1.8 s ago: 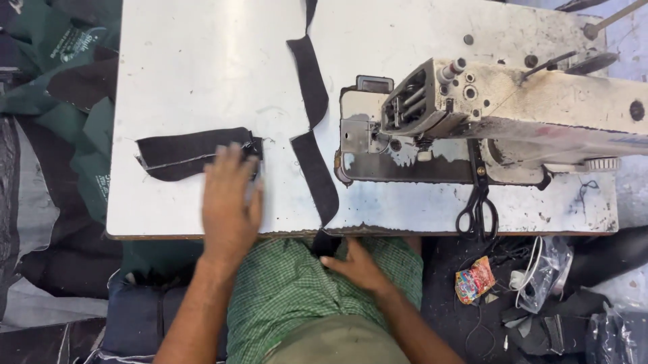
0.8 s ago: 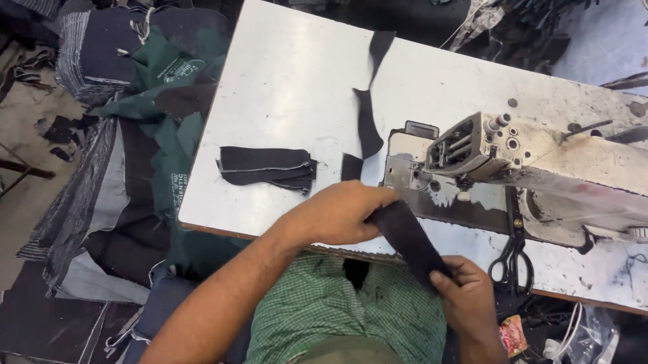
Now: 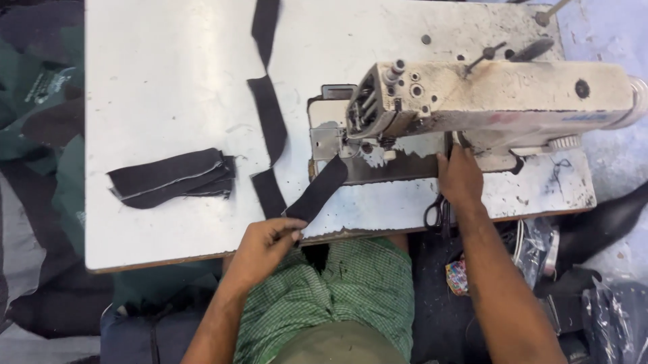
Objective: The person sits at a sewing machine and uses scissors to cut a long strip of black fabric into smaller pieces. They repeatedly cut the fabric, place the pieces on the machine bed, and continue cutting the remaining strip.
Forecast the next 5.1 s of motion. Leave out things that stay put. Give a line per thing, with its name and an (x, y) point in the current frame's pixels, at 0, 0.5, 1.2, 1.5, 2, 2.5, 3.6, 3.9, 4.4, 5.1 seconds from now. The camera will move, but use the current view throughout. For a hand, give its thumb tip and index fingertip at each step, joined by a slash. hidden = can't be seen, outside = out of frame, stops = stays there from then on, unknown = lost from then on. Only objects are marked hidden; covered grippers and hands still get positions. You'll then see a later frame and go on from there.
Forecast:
black scissors: (446, 187) (435, 260) (415, 270) (411, 270) (403, 259) (380, 255) (423, 255) (464, 279) (441, 243) (418, 234)
long chained black fabric strip: (272, 152) (277, 177) (286, 177) (285, 178) (300, 190) (300, 195) (325, 186) (296, 171) (293, 171) (290, 172)
curved black fabric piece: (319, 190) (358, 192) (358, 192) (356, 192) (370, 195) (375, 197) (431, 200) stops
curved black fabric piece: hidden hidden hidden hidden hidden hidden (389, 251) (397, 263) (413, 180) (415, 185)
left hand: (297, 233)/(304, 226) (313, 251)/(324, 231) (321, 242)/(326, 224) (318, 241)/(324, 222) (332, 251)/(342, 221) (335, 251)/(344, 219) (362, 260)/(365, 243) (344, 274)/(330, 226) (342, 231)/(341, 225) (338, 238)/(338, 233)
right hand: (441, 156)/(453, 151) (441, 236)/(414, 248) (393, 249)/(379, 249) (388, 249)/(380, 250) (359, 263)/(366, 257) (345, 261)/(358, 267) (358, 289)/(362, 255) (414, 286)/(413, 280) (407, 238)/(399, 244) (369, 237)/(377, 251)

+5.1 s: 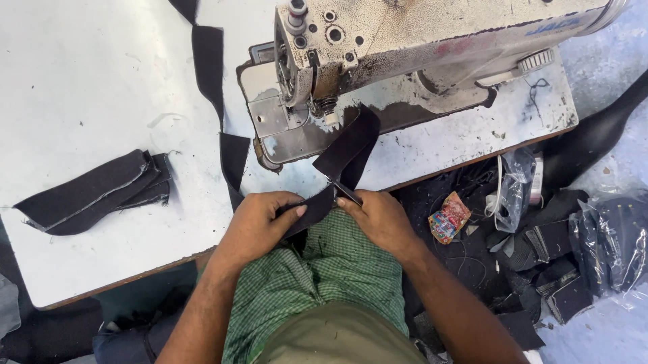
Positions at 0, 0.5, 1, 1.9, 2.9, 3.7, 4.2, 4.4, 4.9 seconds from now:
black scissors: (358, 202) (354, 203) (354, 206) (373, 221) (371, 241) (343, 207) (337, 199) (332, 194) (387, 231)
long chained black fabric strip: (234, 152) (234, 151) (234, 152) (237, 154) (239, 138) (243, 143) (245, 146) (245, 147) (260, 138)
curved black fabric piece: (309, 212) (310, 215) (311, 216) (337, 216) (364, 150) (359, 152) (359, 151) (358, 143) (358, 143)
curved black fabric piece: hidden hidden hidden hidden (298, 192) (298, 197) (300, 201) (301, 202) (332, 232)
left hand: (302, 212)/(303, 206) (304, 214)/(305, 207) (303, 215)/(305, 207) (323, 228)/(323, 218) (296, 194)/(292, 198) (300, 197)/(301, 198) (302, 203)/(300, 201) (302, 205)/(299, 205) (301, 241)/(287, 222)
right hand: (340, 202)/(353, 214) (338, 201)/(346, 208) (351, 191)/(347, 217) (343, 230)/(347, 226) (371, 192)/(347, 194) (332, 210)/(330, 215) (327, 202)/(330, 210) (324, 195)/(332, 208) (361, 237)/(361, 231)

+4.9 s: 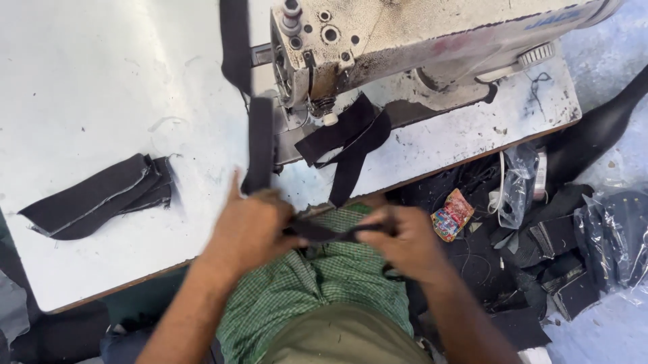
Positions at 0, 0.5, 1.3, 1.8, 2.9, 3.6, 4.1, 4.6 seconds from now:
black scissors: (390, 231) (425, 148) (334, 195) (357, 214) (338, 199) (362, 224) (423, 132) (332, 210)
long chained black fabric strip: (260, 142) (241, 131) (241, 143) (242, 137) (228, 153) (239, 149) (224, 163) (219, 165)
curved black fabric piece: (334, 233) (361, 154) (360, 153) (352, 151) (352, 151) hidden hidden hidden
curved black fabric piece: hidden (300, 195) (303, 203) (325, 218) (357, 152) (350, 153) hidden hidden
curved black fabric piece: hidden hidden hidden hidden (304, 211) (325, 230) (356, 158) (354, 158)
left hand: (304, 242)/(289, 223) (299, 194)/(295, 193) (300, 207)/(294, 220) (313, 231)/(307, 228) (294, 216)/(293, 206) (317, 240)/(310, 232) (297, 214)/(292, 209) (290, 216)/(292, 216)
right hand: (363, 237)/(364, 231) (420, 143)/(417, 145) (326, 199)/(339, 208) (329, 224)/(335, 203) (329, 205)/(334, 207) (338, 237)/(343, 231) (407, 127)/(414, 117) (324, 217)/(330, 227)

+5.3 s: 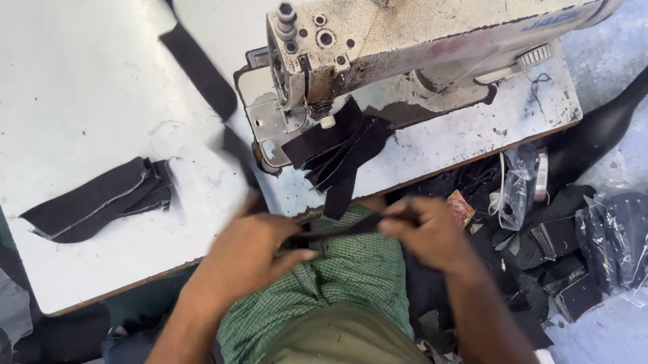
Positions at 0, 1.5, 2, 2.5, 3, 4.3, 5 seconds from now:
black scissors: (410, 217) (337, 189) (330, 189) (330, 188) (361, 227) (333, 186) (455, 127)
long chained black fabric strip: (236, 152) (214, 156) (216, 157) (215, 159) (229, 157) (222, 134) (230, 151)
left hand: (301, 254)/(290, 243) (287, 212)/(286, 212) (284, 211)/(284, 212) (282, 211)/(282, 212) (313, 244)/(306, 240) (283, 212)/(285, 203) (292, 219)/(287, 213)
right hand: (385, 227)/(387, 222) (329, 193)/(344, 204) (326, 192)/(332, 196) (325, 191)/(338, 201) (337, 243)/(340, 228) (325, 190)/(340, 201) (426, 135)/(433, 138)

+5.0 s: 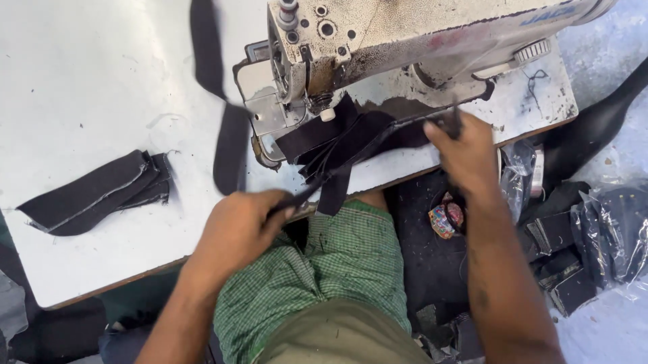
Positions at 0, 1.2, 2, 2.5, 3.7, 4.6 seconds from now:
black scissors: (456, 126) (337, 182) (409, 156) (332, 181) (357, 185) (404, 226)
long chained black fabric strip: (232, 149) (247, 170) (235, 140) (238, 148) (229, 138) (235, 148)
left hand: (294, 216)/(288, 210) (294, 219)/(296, 225) (283, 194)/(283, 192) (280, 197)/(285, 203) (281, 205)/(283, 195) (290, 241)/(284, 227)
right hand: (427, 134)/(434, 138) (330, 188)/(329, 192) (404, 143)/(390, 153) (323, 185)/(335, 197) (357, 187)/(355, 196) (375, 237)/(377, 235)

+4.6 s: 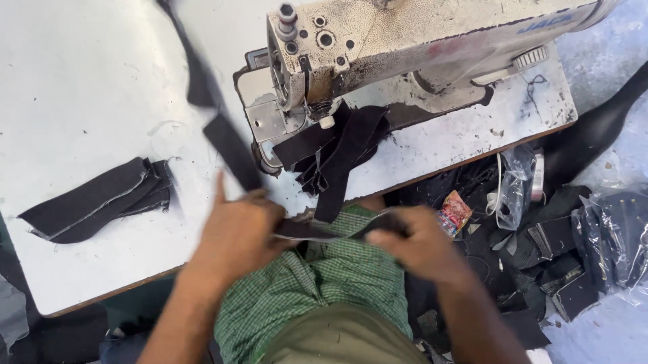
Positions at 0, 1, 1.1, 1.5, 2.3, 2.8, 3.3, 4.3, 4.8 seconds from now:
black scissors: (403, 229) (340, 200) (341, 203) (336, 196) (355, 212) (430, 124) (339, 154) (356, 210) (341, 201)
long chained black fabric strip: (233, 152) (212, 158) (212, 159) (210, 160) (214, 160) (221, 124) (208, 129) (214, 128) (215, 128)
left hand: (289, 245)/(283, 231) (286, 215)/(287, 204) (287, 214)/(287, 204) (287, 219)/(287, 208) (300, 233)/(303, 224) (290, 200)/(287, 197) (278, 197)/(274, 194) (296, 208)/(292, 200) (297, 208)/(296, 200)
right hand: (374, 239)/(376, 237) (331, 206)/(331, 209) (332, 209)/(332, 214) (327, 201)/(326, 204) (333, 223)/(337, 220) (408, 119)/(421, 115) (324, 165)/(331, 138) (358, 219)/(347, 221) (337, 207)/(347, 213)

